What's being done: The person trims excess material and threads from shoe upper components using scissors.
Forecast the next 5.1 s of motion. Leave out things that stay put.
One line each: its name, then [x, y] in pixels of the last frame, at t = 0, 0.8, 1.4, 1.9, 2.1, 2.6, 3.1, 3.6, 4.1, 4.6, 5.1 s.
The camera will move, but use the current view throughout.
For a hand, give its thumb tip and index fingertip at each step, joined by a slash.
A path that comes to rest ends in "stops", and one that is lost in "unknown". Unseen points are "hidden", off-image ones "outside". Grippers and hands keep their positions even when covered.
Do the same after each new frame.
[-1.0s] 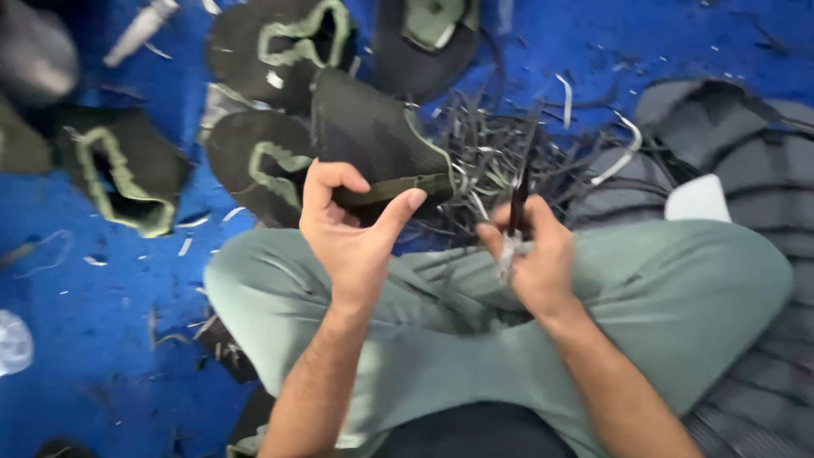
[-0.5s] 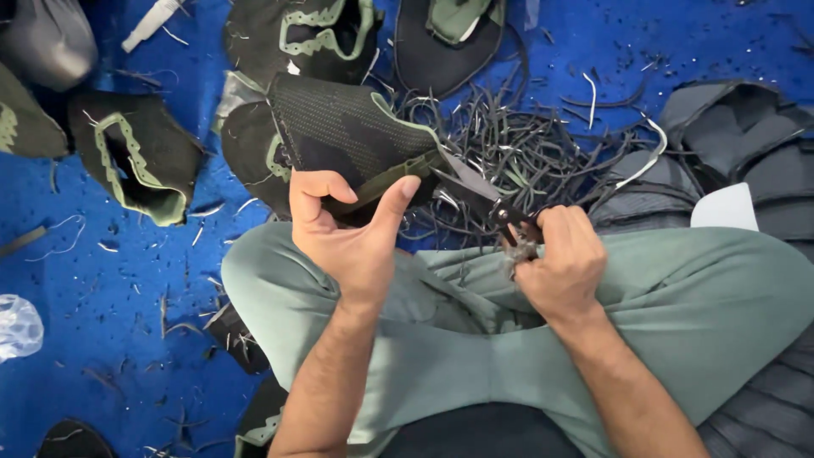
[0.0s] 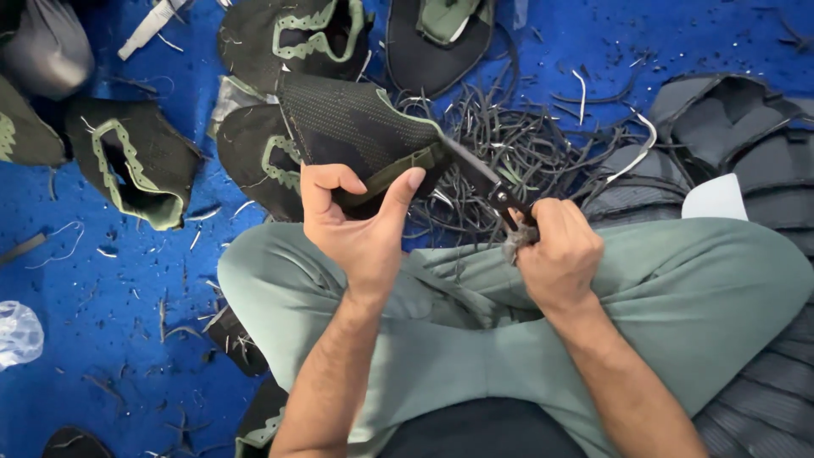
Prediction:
black-handled scissors: [496, 193] [634, 148] [640, 154] [644, 160] [595, 143] [540, 164] [654, 145] [573, 174] [608, 169] [575, 188] [559, 199]
black shoe upper with green trim: [356, 137] [486, 111] [504, 118] [447, 109] [401, 114] [386, 118] [490, 201] [456, 134] [406, 180] hidden hidden
left hand: [413, 173]/[358, 190] [484, 243]/[471, 181] [344, 149]/[328, 120] [393, 170]/[380, 122] [345, 157]/[333, 120] [323, 156]/[314, 130] [422, 205]/[430, 166] [434, 187]/[416, 130] [420, 163]/[409, 137] outside [293, 163]/[292, 102]
right hand: [517, 212]/[536, 222] [565, 214]/[558, 194] [645, 224]/[606, 221] [578, 195]/[585, 182] [534, 203]/[551, 189] [516, 206]/[531, 205] [572, 203]/[570, 150] [534, 199]/[553, 193] [580, 177]/[563, 195] [579, 184]/[561, 197] [564, 195]/[553, 205]

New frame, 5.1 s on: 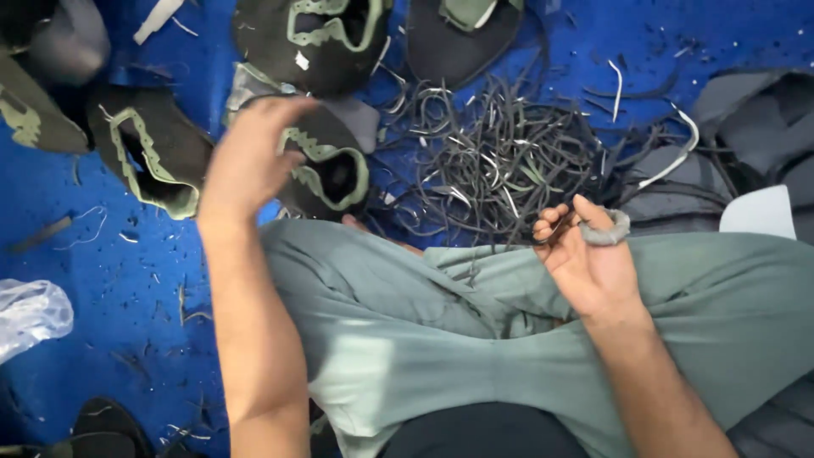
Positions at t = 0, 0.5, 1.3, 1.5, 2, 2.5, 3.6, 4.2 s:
black-handled scissors: [575, 206] [581, 202] [584, 202] [581, 203] [575, 200] [558, 192] [380, 172] [389, 156]
black shoe upper with green trim and white sticker: [309, 36] [309, 36] [328, 24] [330, 18] [418, 30] [299, 63] [153, 99] [216, 60]
left hand: [301, 154]/[301, 92] [299, 53]/outside [312, 60]/outside [292, 22]/outside [372, 21]/outside [266, 81]/[252, 36] [184, 129]/[160, 85] [191, 130]/[173, 108]
right hand: [580, 202]/[568, 212] [581, 198]/[567, 210] [580, 206]/[567, 216] [578, 205]/[565, 216] [578, 202]/[565, 213] [547, 216]/[529, 231] [434, 165]/[373, 222] [421, 140]/[386, 196]

